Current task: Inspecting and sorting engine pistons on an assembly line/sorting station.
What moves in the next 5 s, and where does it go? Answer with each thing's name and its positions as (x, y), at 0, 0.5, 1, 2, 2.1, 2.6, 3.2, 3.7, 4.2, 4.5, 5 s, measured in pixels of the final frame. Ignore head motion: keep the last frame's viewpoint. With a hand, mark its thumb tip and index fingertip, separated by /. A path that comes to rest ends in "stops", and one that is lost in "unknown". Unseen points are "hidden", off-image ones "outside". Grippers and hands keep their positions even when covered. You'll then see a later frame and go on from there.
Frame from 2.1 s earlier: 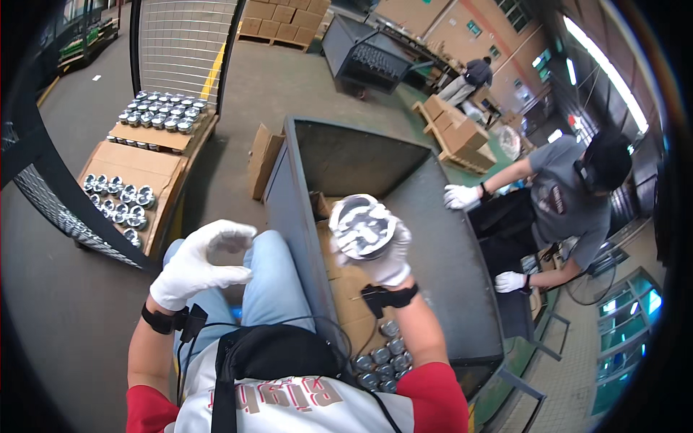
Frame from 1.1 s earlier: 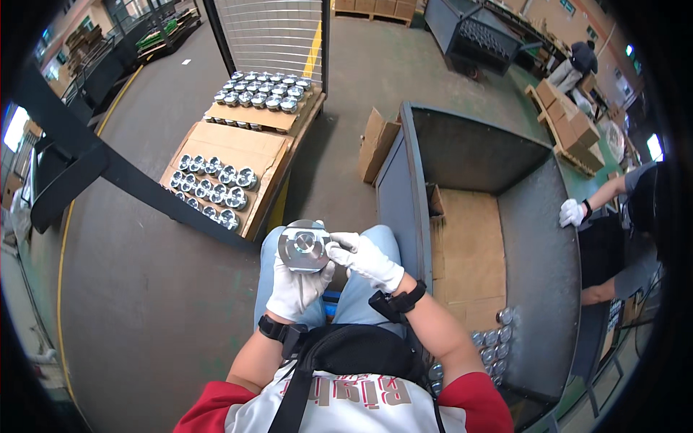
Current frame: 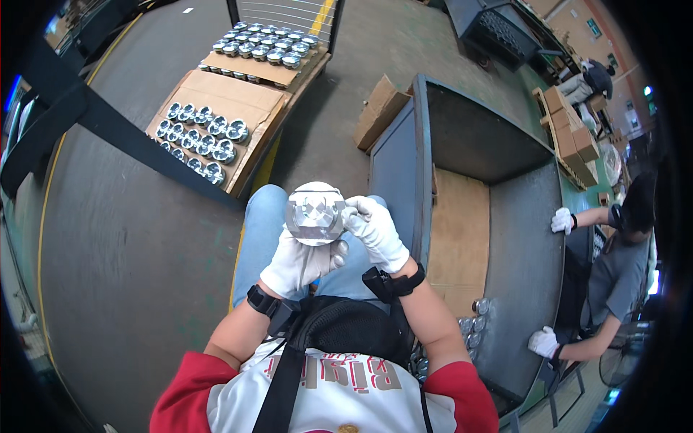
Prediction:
silver engine piston: (315, 213) (315, 210) (302, 238) (300, 229) (307, 230) (309, 229) (309, 225) (312, 225) (311, 220) (309, 216) (288, 231)
left hand: (307, 208)/(342, 212) (296, 205)/(336, 210) (274, 204)/(328, 215) (259, 199)/(298, 195) (273, 201)/(296, 194) (270, 192)/(292, 187) (277, 195)/(297, 197) (269, 192)/(309, 198) (274, 199)/(296, 186) (269, 203)/(287, 177) (268, 198)/(304, 188)
right hand: (340, 217)/(336, 207) (337, 215)/(333, 209) (328, 253)/(321, 220) (318, 250)/(329, 189) (314, 248)/(325, 190) (305, 249)/(325, 198) (309, 242)/(327, 194) (311, 247)/(326, 209) (322, 237)/(330, 195) (325, 234)/(326, 206) (304, 274)/(312, 232)

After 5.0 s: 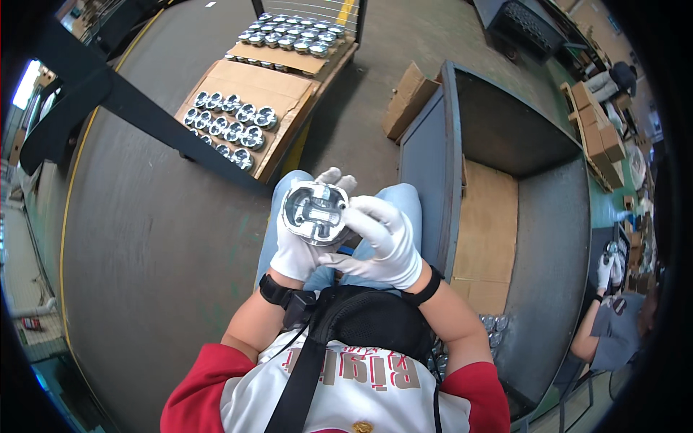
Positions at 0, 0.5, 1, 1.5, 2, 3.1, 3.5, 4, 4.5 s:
silver engine piston: (315, 212) (314, 230) (319, 218) (307, 214) (500, 216) (448, 296) (468, 290) stops
silver engine piston: hidden hidden hidden hidden hidden hidden (402, 378) (402, 378) (379, 382)
left hand: (296, 179)/(333, 170) (295, 184)/(333, 180) (294, 179)/(333, 178) (281, 171)/(329, 171) (416, 249)/(426, 201) (358, 279)/(370, 276) (356, 277)/(368, 277) (345, 273)/(351, 269) (337, 301)/(347, 280)
right hand: (329, 257)/(340, 212) (337, 255)/(348, 208) (332, 250)/(348, 187) (336, 266)/(346, 208) (472, 233)/(476, 213) (439, 289)/(439, 289) (442, 291)/(450, 288) (412, 360)/(411, 361) (357, 370)/(356, 371)

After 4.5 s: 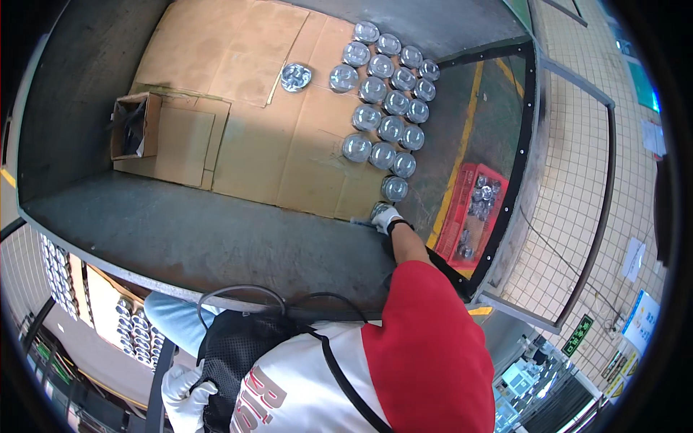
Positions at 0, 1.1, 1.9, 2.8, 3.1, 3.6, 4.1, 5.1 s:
silver engine piston: (381, 212) (275, 198) outside (126, 410) (136, 426) (142, 419) outside (141, 418)
left hand: (216, 389)/(200, 371) (237, 411)/(229, 398) (154, 409)/(135, 378) (131, 370)/(136, 337) (135, 386)/(120, 350) (147, 410)/(122, 371) outside/(125, 381) (151, 413)/(128, 391)
right hand: (365, 222)/(368, 218) (268, 167)/(272, 161) (68, 359)/(88, 369) (98, 337)/(116, 349) (138, 398)/(122, 381) (157, 380)/(127, 386) (158, 387)/(130, 391) (162, 382)/(131, 380)

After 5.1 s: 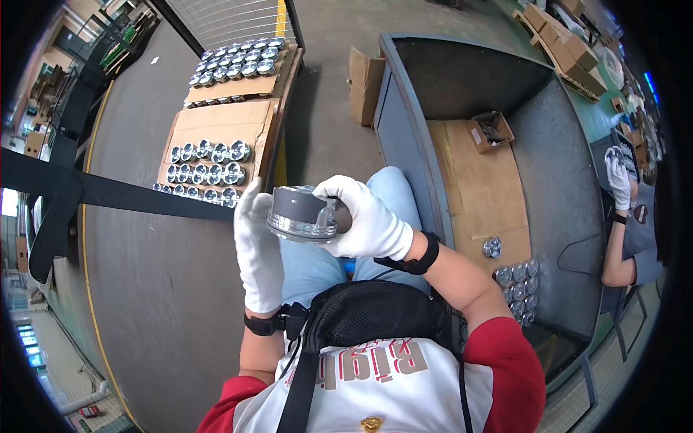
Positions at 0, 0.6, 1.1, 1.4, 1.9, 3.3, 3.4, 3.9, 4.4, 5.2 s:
silver engine piston: (302, 214) (292, 222) (285, 222) (290, 224) (290, 213) (267, 216) (268, 213) (337, 196) (483, 141) (472, 261)
left hand: (266, 220)/(261, 181) (244, 209)/(282, 183) (232, 218)/(267, 186) (228, 221)/(258, 185) (296, 247)/(271, 186) (257, 230)/(274, 187) (258, 227)/(271, 183) (298, 182)/(334, 179) (339, 268)/(358, 221) (333, 279)/(349, 271)
right hand: (317, 240)/(316, 198) (314, 241)/(304, 191) (318, 237)/(304, 189) (324, 237)/(306, 200) (330, 228)/(325, 210) (322, 210)/(321, 179) (321, 220)/(314, 191) (353, 195)/(339, 195) (488, 163)/(473, 156) (451, 260)/(456, 257)

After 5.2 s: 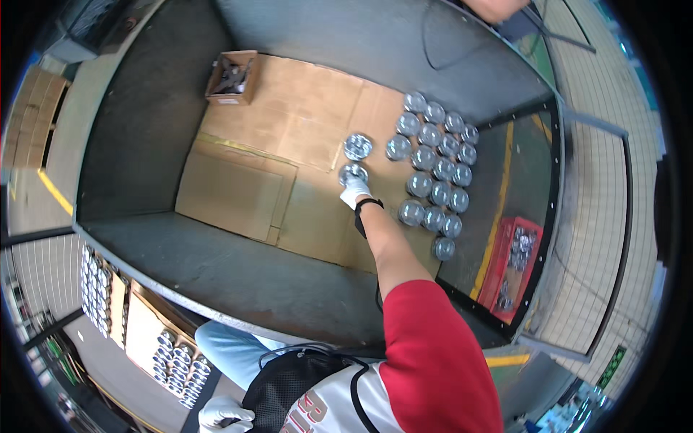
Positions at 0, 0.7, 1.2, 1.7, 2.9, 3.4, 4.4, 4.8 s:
silver engine piston: (410, 213) (400, 213) (351, 205) (151, 346) outside outside outside outside
left hand: (248, 426)/(247, 415) (255, 431)/(253, 418) (274, 418)/(273, 412) (264, 432)/(262, 430) (197, 406)/(193, 398) (191, 403)/(190, 394) (194, 413)/(195, 406) (190, 415)/(191, 403)
right hand: (342, 190)/(344, 179) (389, 213)/(405, 206) (344, 203)/(345, 197) (165, 279)/(141, 234) (189, 387)/(161, 383) (170, 369)/(152, 356) (182, 380)/(157, 373) (185, 382)/(156, 374)

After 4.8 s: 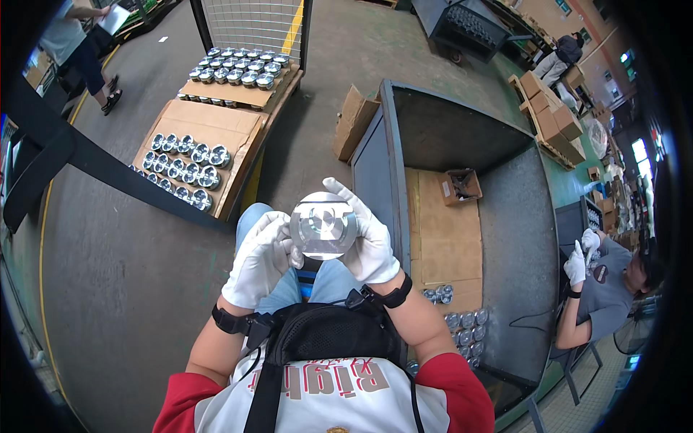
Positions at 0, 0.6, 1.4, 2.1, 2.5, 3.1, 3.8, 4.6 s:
silver engine piston: (324, 226) (339, 227) (326, 233) (308, 248) (283, 240) (292, 241) (287, 243) (286, 243)
left hand: (272, 219)/(286, 221) (282, 226)/(310, 226) (295, 227)/(309, 225) (305, 261)/(316, 221) (284, 259)/(275, 204) (292, 254)/(252, 191) (290, 267)/(268, 218) (295, 295)/(267, 204)
right hand: (344, 224)/(328, 184) (358, 211)/(336, 181) (349, 220)/(334, 191) (327, 250)/(320, 200) (317, 246)/(318, 193) (301, 257)/(310, 225) (295, 269)/(297, 217) (309, 252)/(306, 242)

